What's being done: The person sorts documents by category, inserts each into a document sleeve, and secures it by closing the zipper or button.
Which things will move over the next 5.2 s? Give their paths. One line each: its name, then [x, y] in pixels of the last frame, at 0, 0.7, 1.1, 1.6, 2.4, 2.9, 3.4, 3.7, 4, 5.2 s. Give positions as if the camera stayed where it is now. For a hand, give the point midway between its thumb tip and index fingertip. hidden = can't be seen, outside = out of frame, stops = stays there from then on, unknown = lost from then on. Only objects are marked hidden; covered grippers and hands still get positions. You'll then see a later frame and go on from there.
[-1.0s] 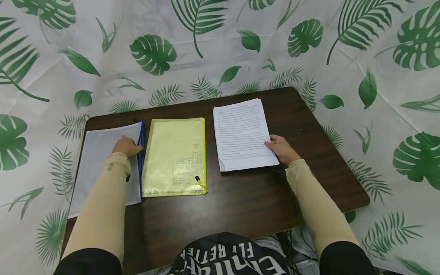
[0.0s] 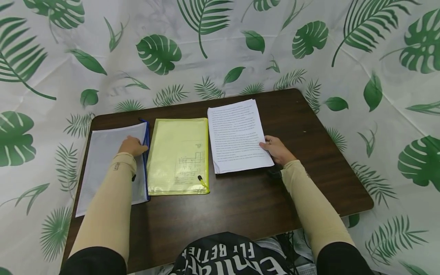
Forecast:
stack of printed white papers: [239, 136] [235, 136] [231, 135] [225, 135] [215, 138] [209, 140] [202, 142] [198, 144] [196, 145] [185, 148]
right hand: [260, 141] [256, 140] [252, 140] [246, 140] [237, 141] [231, 142] [225, 143] [221, 144] [219, 145] [208, 147]

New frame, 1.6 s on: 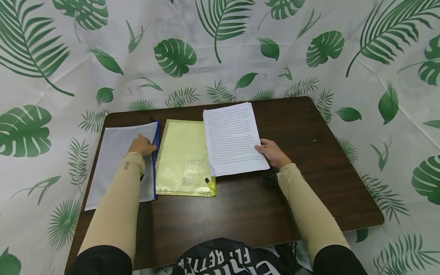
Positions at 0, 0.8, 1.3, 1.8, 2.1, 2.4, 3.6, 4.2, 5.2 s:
stack of printed white papers: [234, 139] [225, 141] [219, 143] [212, 145] [208, 146] [206, 148] [194, 150] [191, 152] [181, 154]
right hand: [256, 145] [247, 146] [241, 146] [234, 147] [230, 148] [228, 149] [217, 150] [214, 150] [204, 152]

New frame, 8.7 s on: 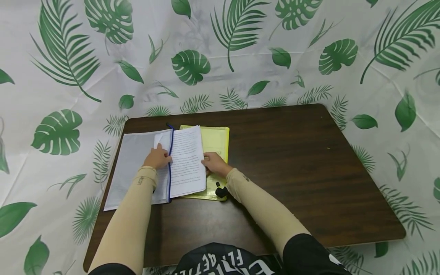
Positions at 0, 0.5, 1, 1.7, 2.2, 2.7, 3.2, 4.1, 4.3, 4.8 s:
stack of printed white papers: [178, 163] [177, 163] [175, 163] [173, 164] [172, 164] [170, 165] [169, 165] stops

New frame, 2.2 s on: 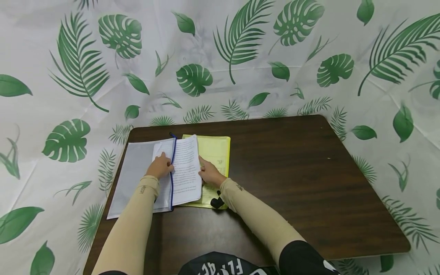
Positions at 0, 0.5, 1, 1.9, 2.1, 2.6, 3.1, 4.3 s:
stack of printed white papers: [175, 172] [173, 173] [172, 173] [170, 174] [170, 174] [169, 175] stops
right hand: [200, 162] [198, 163] [197, 163] [196, 164] [196, 165] [195, 165] stops

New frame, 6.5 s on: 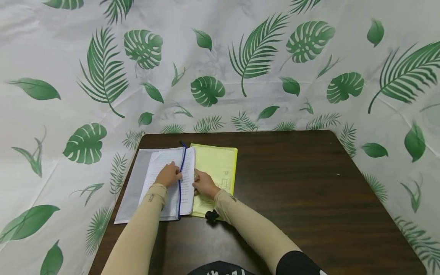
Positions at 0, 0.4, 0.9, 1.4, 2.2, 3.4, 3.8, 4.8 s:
stack of printed white papers: [168, 182] [164, 183] [163, 183] [161, 183] [158, 184] [155, 184] stops
right hand: [195, 175] [192, 176] [192, 176] [190, 176] [188, 178] [186, 180] stops

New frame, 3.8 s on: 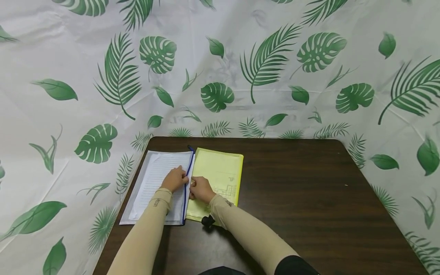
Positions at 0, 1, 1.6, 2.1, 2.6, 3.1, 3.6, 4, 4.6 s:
left hand: [186, 180] [186, 180] [186, 180] [187, 179] [192, 174] stops
right hand: [192, 184] [189, 185] [189, 188] [193, 180] [197, 169] [197, 155] stops

